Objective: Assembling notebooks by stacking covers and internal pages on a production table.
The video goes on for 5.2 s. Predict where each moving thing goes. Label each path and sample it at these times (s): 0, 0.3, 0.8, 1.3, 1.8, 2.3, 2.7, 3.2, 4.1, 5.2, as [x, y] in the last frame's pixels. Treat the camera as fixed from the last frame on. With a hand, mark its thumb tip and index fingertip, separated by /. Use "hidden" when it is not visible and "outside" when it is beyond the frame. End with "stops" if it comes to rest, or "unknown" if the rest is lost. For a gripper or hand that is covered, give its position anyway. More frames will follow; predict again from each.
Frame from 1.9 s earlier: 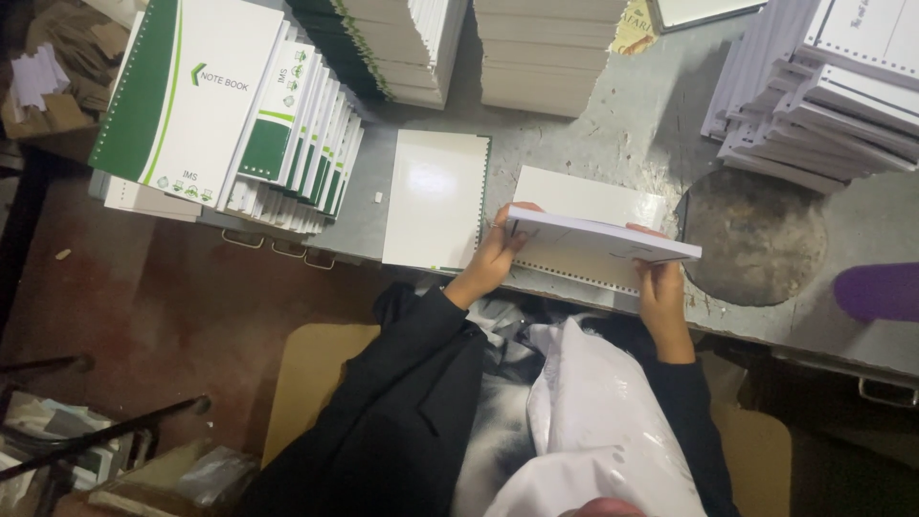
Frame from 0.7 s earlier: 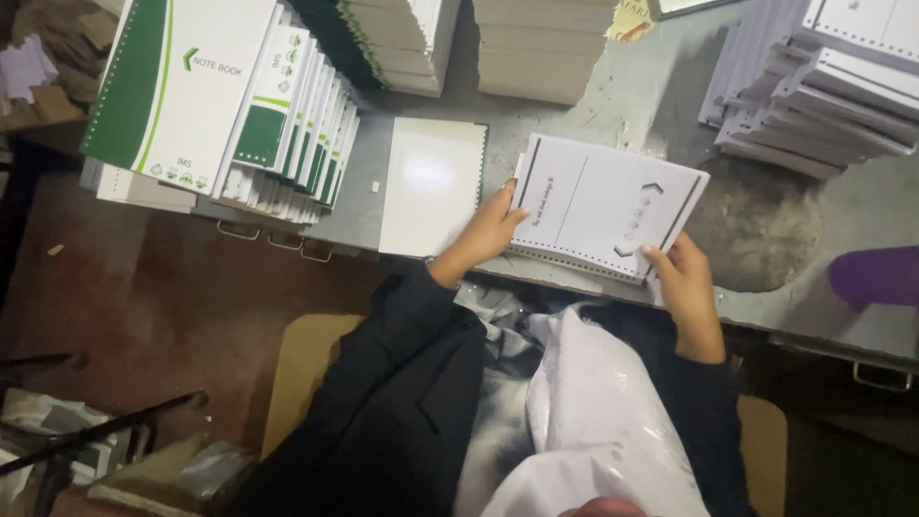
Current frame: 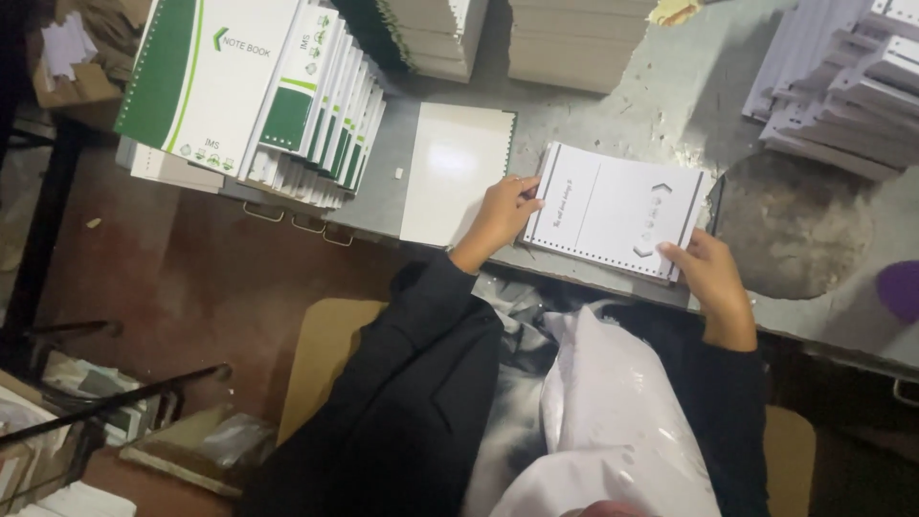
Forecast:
block of punched inner pages: [615, 211] [614, 210] [613, 213] [614, 211] [615, 211] [614, 211] [615, 211] [616, 212] [610, 212] [581, 263]
green and white notebook front cover: [457, 174] [457, 174] [457, 174] [457, 174] [457, 174] [457, 174] [457, 174] [457, 174] [457, 174] [598, 161]
left hand: [542, 199]/[539, 179] [539, 202]/[537, 181] [540, 203]/[536, 186] [542, 202]/[534, 186] [542, 203]/[535, 187] [545, 204]/[534, 189] [544, 204]/[535, 186] [544, 204]/[535, 186] [531, 198]/[526, 182] [463, 196]/[464, 170]
right hand: [657, 241]/[673, 231] [666, 241]/[689, 229] [677, 247]/[693, 235] [677, 247]/[691, 235] [677, 246]/[690, 234] [677, 247]/[691, 234] [676, 247]/[691, 233] [675, 246]/[690, 233] [692, 237]/[701, 229] [690, 212]/[692, 188]

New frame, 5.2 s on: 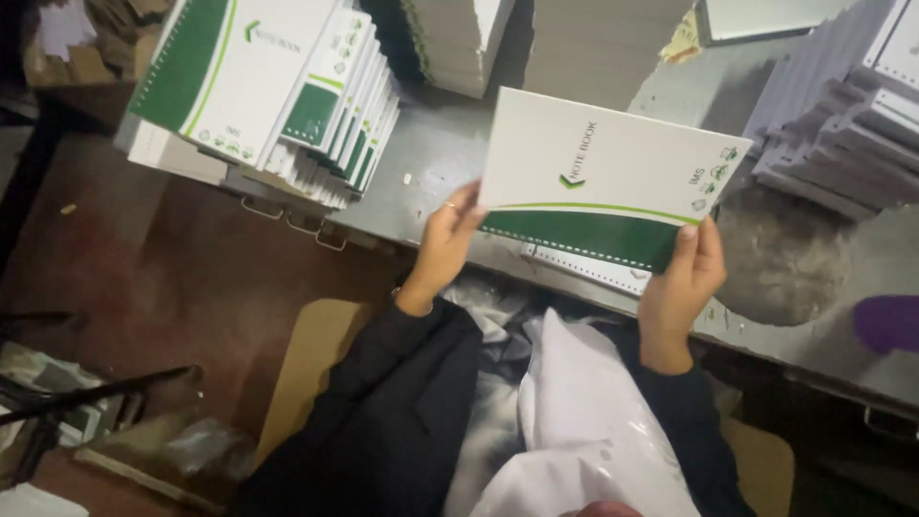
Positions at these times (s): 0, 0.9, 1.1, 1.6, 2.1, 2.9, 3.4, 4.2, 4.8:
green and white notebook front cover: [603, 180] [617, 228] [619, 229] [617, 230] [616, 230] [619, 230] [619, 231] [617, 233] [611, 231]
left hand: [478, 204]/[480, 178] [546, 229]/[536, 207] [549, 231]/[538, 209] [545, 232]/[537, 209] [548, 233]/[538, 209] [549, 233]/[538, 211] [548, 234]/[538, 212] [549, 235]/[539, 212] [536, 231]/[530, 221]
right hand: [692, 231]/[695, 209] [672, 261]/[698, 238] [671, 263]/[696, 242] [670, 260]/[694, 239] [671, 259]/[696, 239] [672, 260]/[697, 242] [671, 261]/[704, 239] [682, 267]/[708, 246] [696, 287]/[708, 264]

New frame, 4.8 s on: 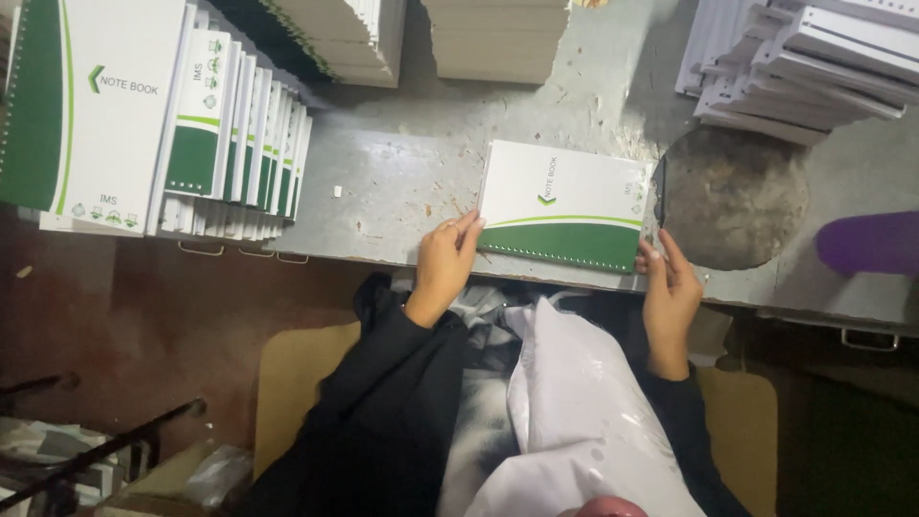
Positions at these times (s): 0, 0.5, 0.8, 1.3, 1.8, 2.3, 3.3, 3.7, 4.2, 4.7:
left hand: [481, 225]/[474, 213] [479, 233]/[475, 220] [478, 234]/[475, 219] [476, 233]/[475, 216] [477, 236]/[477, 217] [486, 260]/[473, 226] [483, 252]/[473, 234] stops
right hand: [652, 254]/[661, 229] [643, 261]/[644, 238] [643, 262]/[643, 238] [643, 264]/[642, 236] [641, 266]/[639, 239] [615, 280]/[649, 239] [613, 273]/[641, 245] stops

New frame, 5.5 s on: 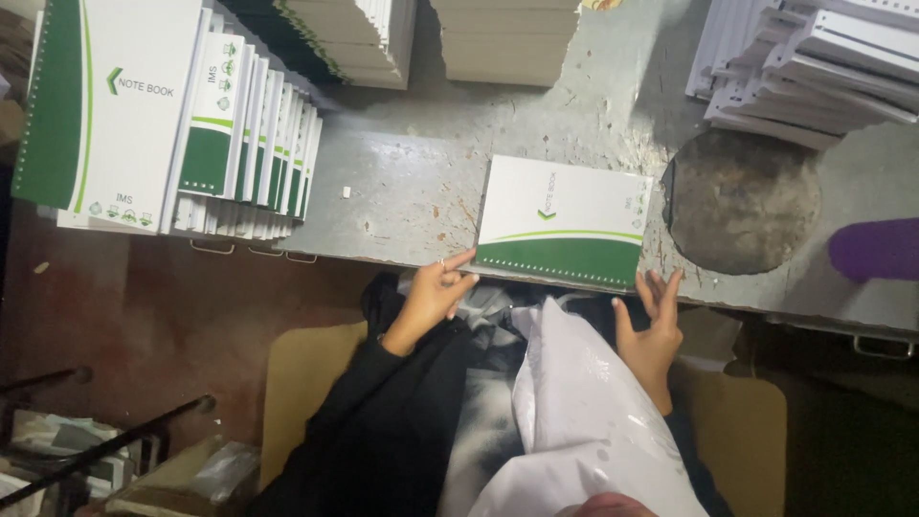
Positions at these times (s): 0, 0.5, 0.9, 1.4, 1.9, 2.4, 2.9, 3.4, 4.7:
green and white notebook front cover: [563, 223] [556, 257] [553, 264] [551, 279] [569, 222] [564, 216] [564, 220] stops
left hand: [473, 281]/[472, 254] [460, 277]/[468, 274] [491, 288]/[491, 282] [489, 284]/[489, 286] [480, 226]/[478, 213] [484, 229]/[481, 199] [481, 225]/[480, 211] [482, 226]/[482, 203] [483, 226]/[485, 201]
right hand: [613, 305]/[683, 270] [645, 306]/[636, 302] [622, 309]/[629, 302] [616, 312]/[626, 299] [633, 237]/[635, 226] [627, 232]/[630, 218] [627, 232]/[629, 224] [631, 239]/[649, 228] [630, 234]/[635, 233]

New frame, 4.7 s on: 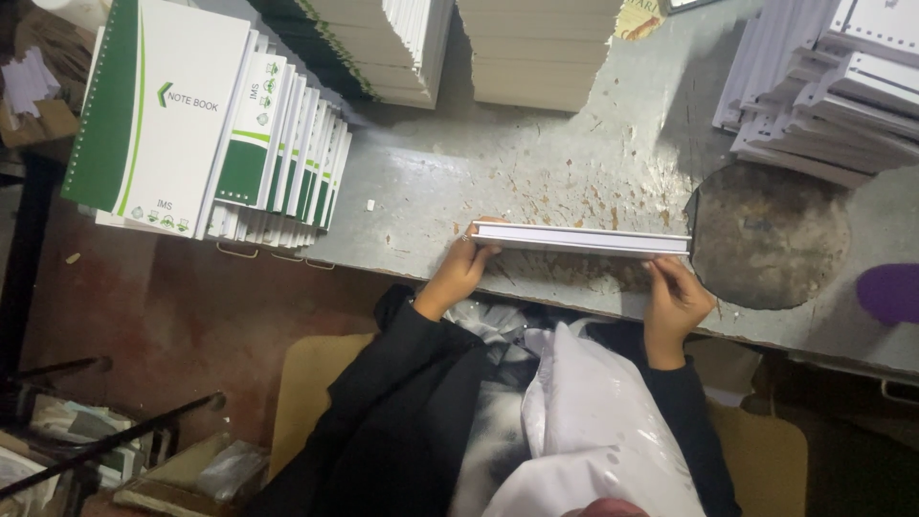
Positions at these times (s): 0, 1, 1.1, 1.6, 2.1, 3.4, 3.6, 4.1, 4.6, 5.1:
green and white notebook front cover: [580, 246] [582, 250] [583, 249] [581, 246] [506, 265] [143, 104] [140, 99] stops
green and white notebook front cover: hidden hidden hidden hidden hidden outside outside outside [281, 191] [443, 258]
left hand: [499, 243]/[502, 219] [495, 245]/[497, 225] [494, 244]/[496, 227] [492, 246]/[491, 228] [428, 277]/[434, 257] [82, 94]/[74, 73] [80, 92]/[76, 71] outside [247, 403]/[188, 258] [385, 235]/[387, 221]
right hand: [646, 259]/[652, 258] [638, 264]/[647, 258] [641, 264]/[648, 256] [638, 267]/[650, 252] [590, 308]/[582, 262] [222, 134]/[254, 139] [217, 132]/[243, 141] outside [402, 240]/[384, 228] [525, 21]/outside

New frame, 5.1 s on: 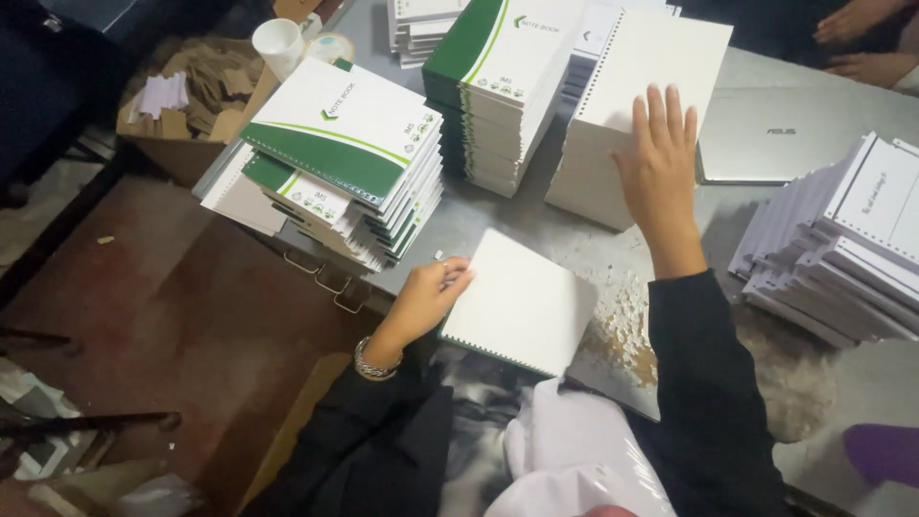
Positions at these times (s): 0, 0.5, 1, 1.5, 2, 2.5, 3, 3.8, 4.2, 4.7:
green and white notebook front cover: [520, 302] [522, 275] [533, 288] stops
white punched back cover: [655, 75] [691, 92] [667, 317] [639, 319] stops
left hand: [473, 274]/[473, 266] [492, 323]/[486, 301] [498, 327]/[495, 326] [502, 339]/[492, 331] [475, 318]/[452, 329] [532, 327]/[534, 286] [539, 343]/[554, 310] [503, 303]/[477, 260] [526, 308]/[506, 264] [559, 309]/[562, 268]
right hand: [618, 157]/[631, 107] [727, 163]/[714, 163] [675, 392]/[662, 386] [638, 379]/[632, 376] [651, 370]/[649, 361] [537, 373]/[534, 342] stops

